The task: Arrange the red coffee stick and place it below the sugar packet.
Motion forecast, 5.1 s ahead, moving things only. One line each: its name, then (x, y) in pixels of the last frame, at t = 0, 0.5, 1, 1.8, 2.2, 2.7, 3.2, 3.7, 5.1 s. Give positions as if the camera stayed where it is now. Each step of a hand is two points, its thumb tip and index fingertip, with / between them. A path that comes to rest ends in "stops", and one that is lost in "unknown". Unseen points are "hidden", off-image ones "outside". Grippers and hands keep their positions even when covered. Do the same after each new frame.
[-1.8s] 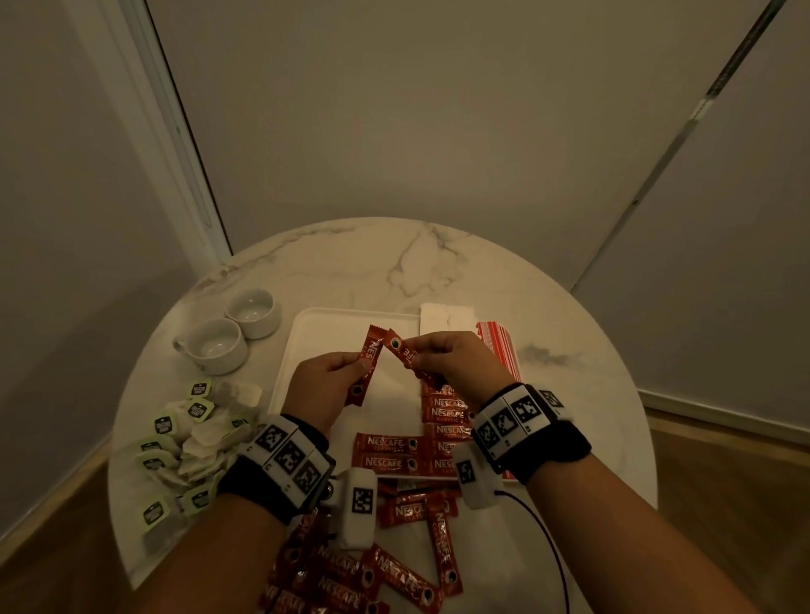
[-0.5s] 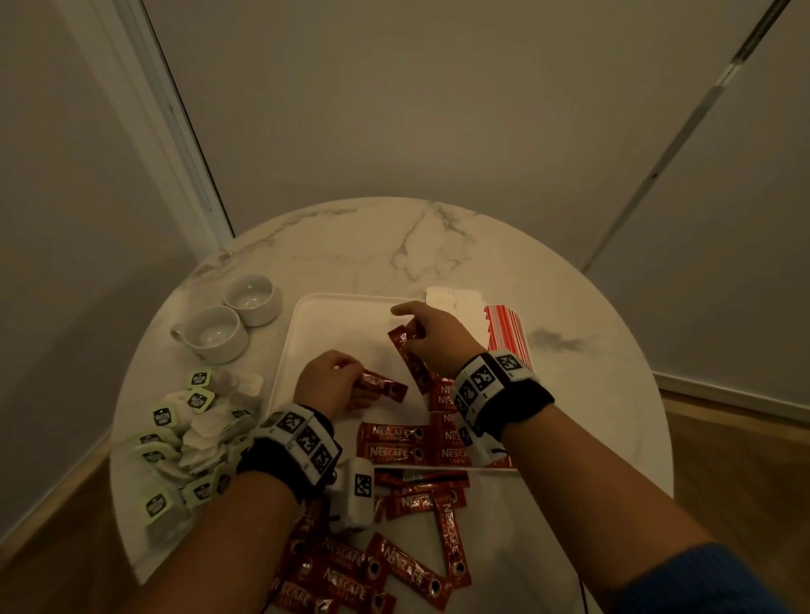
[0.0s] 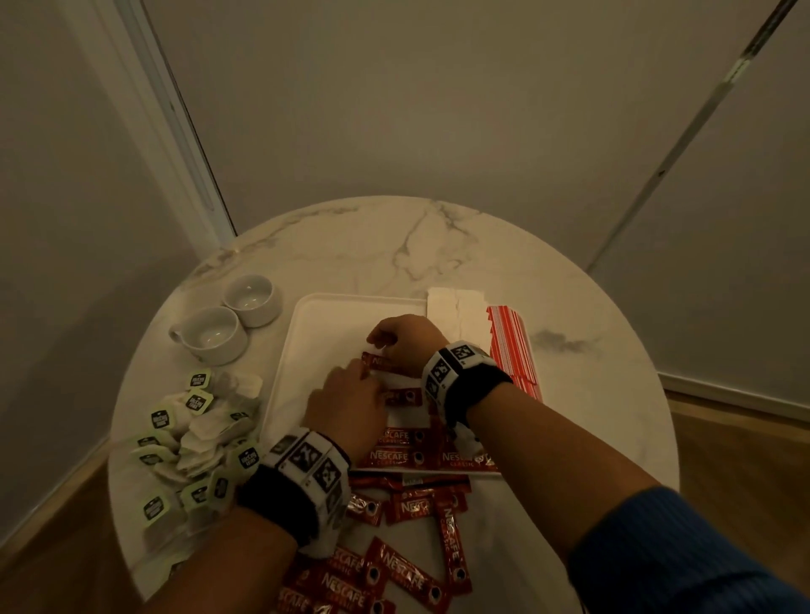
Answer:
red Nescafe coffee stick: (392, 398) (388, 406) hidden hidden (397, 426) stops
red Nescafe coffee stick: (386, 365) (384, 376) (386, 397) (386, 405) (399, 407) stops
red Nescafe coffee stick: (453, 549) (453, 549) (453, 549) (453, 549) (453, 549) (452, 535) (508, 501) (487, 387) (386, 383)
red Nescafe coffee stick: hidden hidden hidden hidden hidden hidden hidden (423, 373) (320, 350)
red Nescafe coffee stick: hidden hidden hidden hidden hidden hidden hidden (432, 370) (327, 347)
left hand: (380, 392)/(384, 378) (418, 434)/(414, 398) (418, 452)/(419, 407) (428, 470)/(424, 412) (394, 452)/(400, 424) (424, 520)/(432, 482) (456, 524)/(455, 491) (440, 397)/(444, 405) (347, 362)/(354, 365)
right hand: (386, 349)/(372, 341) (386, 371)/(384, 367) (392, 397)/(386, 387) (395, 402)/(386, 393) (418, 411)/(426, 416) (452, 544)/(464, 536) (523, 515)/(523, 517) (493, 402)/(493, 411) (391, 375)/(387, 371)

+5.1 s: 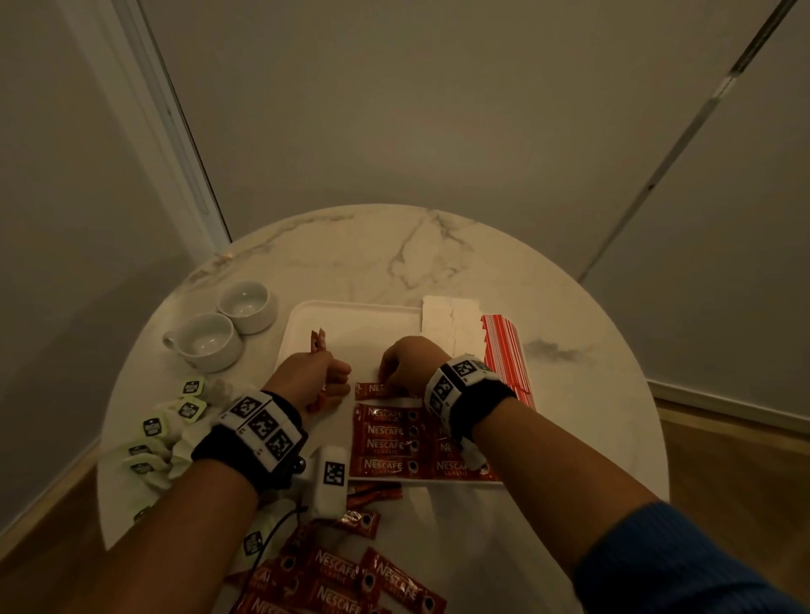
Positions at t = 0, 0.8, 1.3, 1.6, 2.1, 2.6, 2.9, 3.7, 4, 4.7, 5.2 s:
red Nescafe coffee stick: (315, 358) (334, 350) (340, 345) (373, 329) (391, 369) (389, 383) stops
red Nescafe coffee stick: (323, 354) (342, 348) (397, 322) (424, 312) (436, 322) (393, 357) (392, 369) (396, 373) (389, 369) stops
left hand: (342, 370)/(349, 373) (356, 362)/(363, 368) (354, 352)/(375, 343) (360, 345)/(366, 339) (374, 363)/(386, 365) (379, 365)/(386, 363) (385, 373)/(401, 369) (386, 380)/(407, 378) (366, 350)/(383, 344) (344, 509)/(352, 486) (373, 520)/(375, 502)
right hand: (386, 383)/(382, 379) (385, 365)/(384, 365) (403, 307)/(398, 306) (446, 304)/(442, 295) (454, 326)/(445, 318) (403, 350)/(396, 349) (393, 354)/(390, 351) (401, 363)/(396, 359) (398, 351)/(398, 345) (350, 537)/(346, 490) (381, 535)/(372, 503)

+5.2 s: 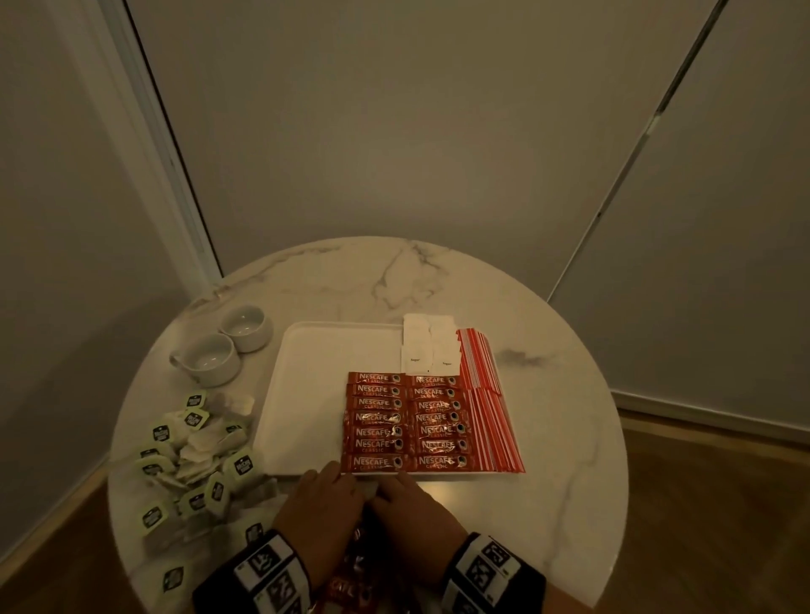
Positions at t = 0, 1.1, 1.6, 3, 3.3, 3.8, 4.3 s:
red Nescafe coffee stick: hidden (394, 328) (376, 337) (376, 366) stops
red Nescafe coffee stick: hidden (345, 298) (327, 311) (342, 329) (360, 321) (369, 324) (363, 347)
left hand: (362, 507)/(364, 494) (371, 299)/(385, 312) (341, 314)/(343, 329) (347, 335)/(353, 344) (357, 324)/(358, 326) (359, 325)/(358, 318) (339, 345)/(341, 340)
right hand: (370, 523)/(361, 497) (415, 321)/(401, 327) (386, 333)/(374, 332) (371, 315)/(362, 319) (372, 319)/(368, 313) (380, 320)/(373, 315) (380, 339)/(366, 342)

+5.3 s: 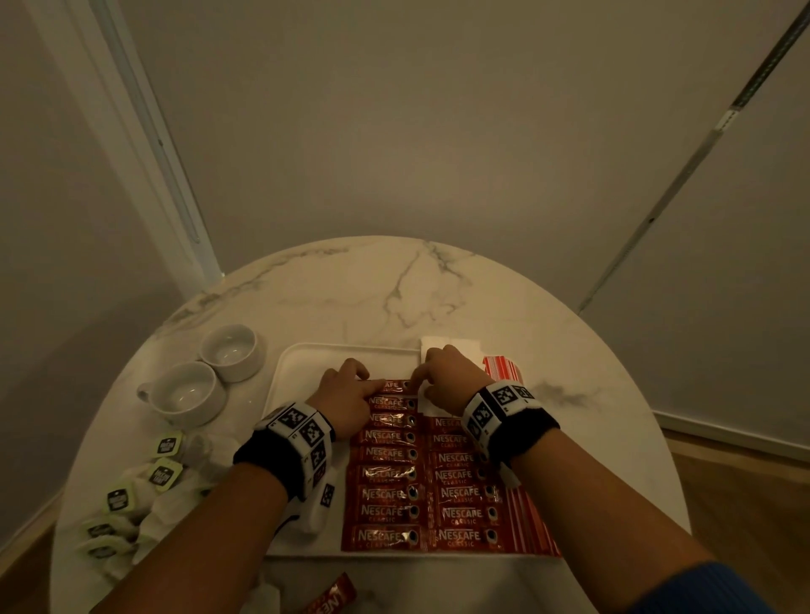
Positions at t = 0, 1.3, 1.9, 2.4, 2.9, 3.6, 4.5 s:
red Nescafe coffee stick: hidden hidden hidden hidden (417, 496) (412, 332) (379, 332)
red Nescafe coffee stick: hidden hidden hidden hidden hidden (364, 348) (357, 313)
red Nescafe coffee stick: hidden hidden hidden hidden (346, 449) (302, 333) (325, 315)
left hand: (367, 399)/(387, 377) (370, 389)/(379, 361) outside/(337, 592) (369, 574)/(364, 537) (402, 479)/(402, 468) (332, 341)/(339, 345) (352, 315)/(351, 333)
right hand: (426, 382)/(406, 385) (429, 379)/(411, 366) outside outside/(373, 609) (406, 492)/(394, 484) (423, 334)/(424, 328) (392, 331)/(384, 322)

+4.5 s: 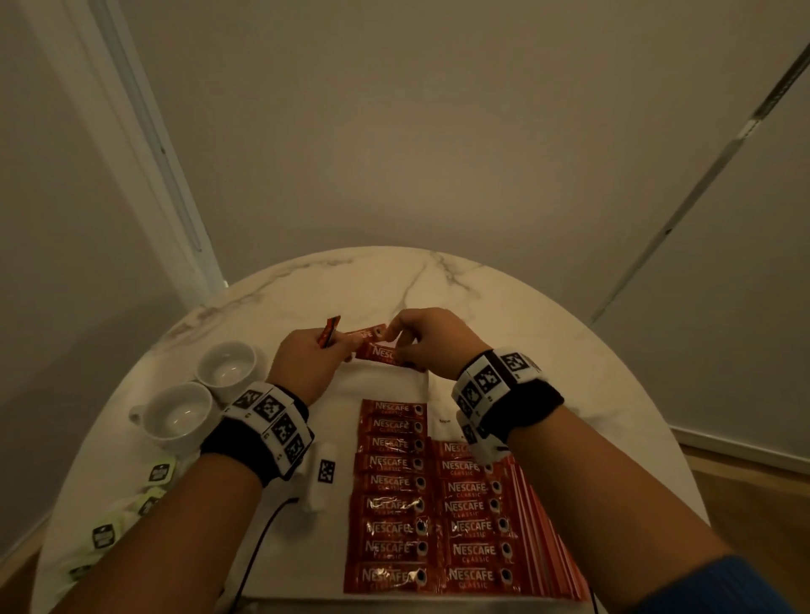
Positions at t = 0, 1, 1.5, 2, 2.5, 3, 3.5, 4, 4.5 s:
red Nescafe coffee stick: (385, 354) (387, 395) (393, 399) stops
red Nescafe coffee stick: (362, 335) (344, 347) (370, 357) (382, 380) (384, 386) (394, 388) stops
red Nescafe coffee stick: (328, 334) (306, 344) (342, 344) hidden hidden hidden (389, 337) (390, 320) (391, 347)
left hand: (357, 334)/(355, 354) (321, 348)/(324, 341) (355, 352)/(364, 344) (385, 419)/(397, 396) (387, 439)/(399, 410) (382, 402)/(392, 392) (382, 348)/(383, 329) (377, 333)/(371, 331) (369, 382)/(376, 376)
right hand: (398, 351)/(390, 341) (398, 380)/(391, 383) (390, 350)/(381, 345) (405, 369)/(390, 370) (402, 374)/(391, 375) (406, 360)/(393, 359) (410, 338)/(405, 332) (403, 321)/(414, 315) (401, 343)/(391, 339)

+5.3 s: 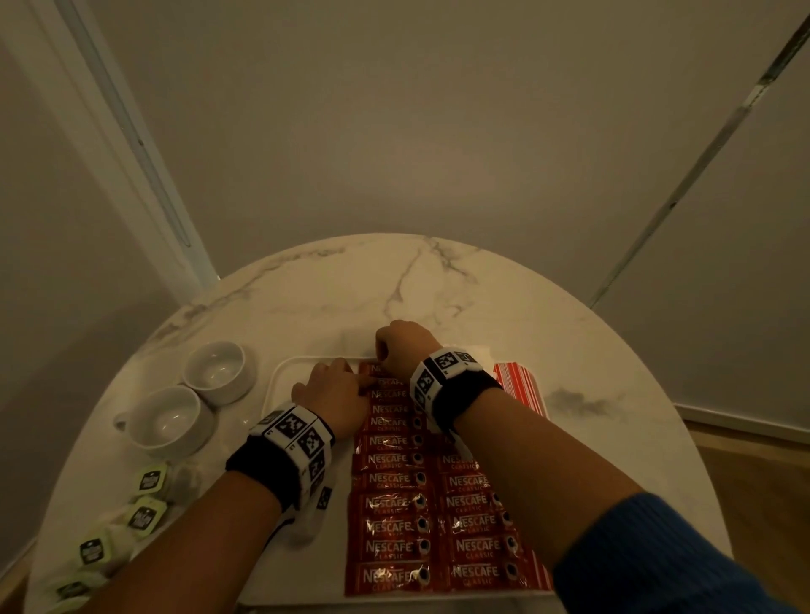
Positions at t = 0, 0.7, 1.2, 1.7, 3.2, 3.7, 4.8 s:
red Nescafe coffee stick: hidden outside outside outside (408, 557) (411, 530) (391, 494)
bunch of red coffee sticks: hidden outside outside outside (518, 593) (537, 530) (452, 510)
left hand: (369, 389)/(383, 374) outside outside outside (461, 543)/(452, 535) (430, 525)/(439, 517) (422, 488)/(422, 495)
right hand: (387, 353)/(383, 354) outside outside outside (471, 564)/(474, 554) (505, 514)/(503, 523) (451, 506)/(439, 492)

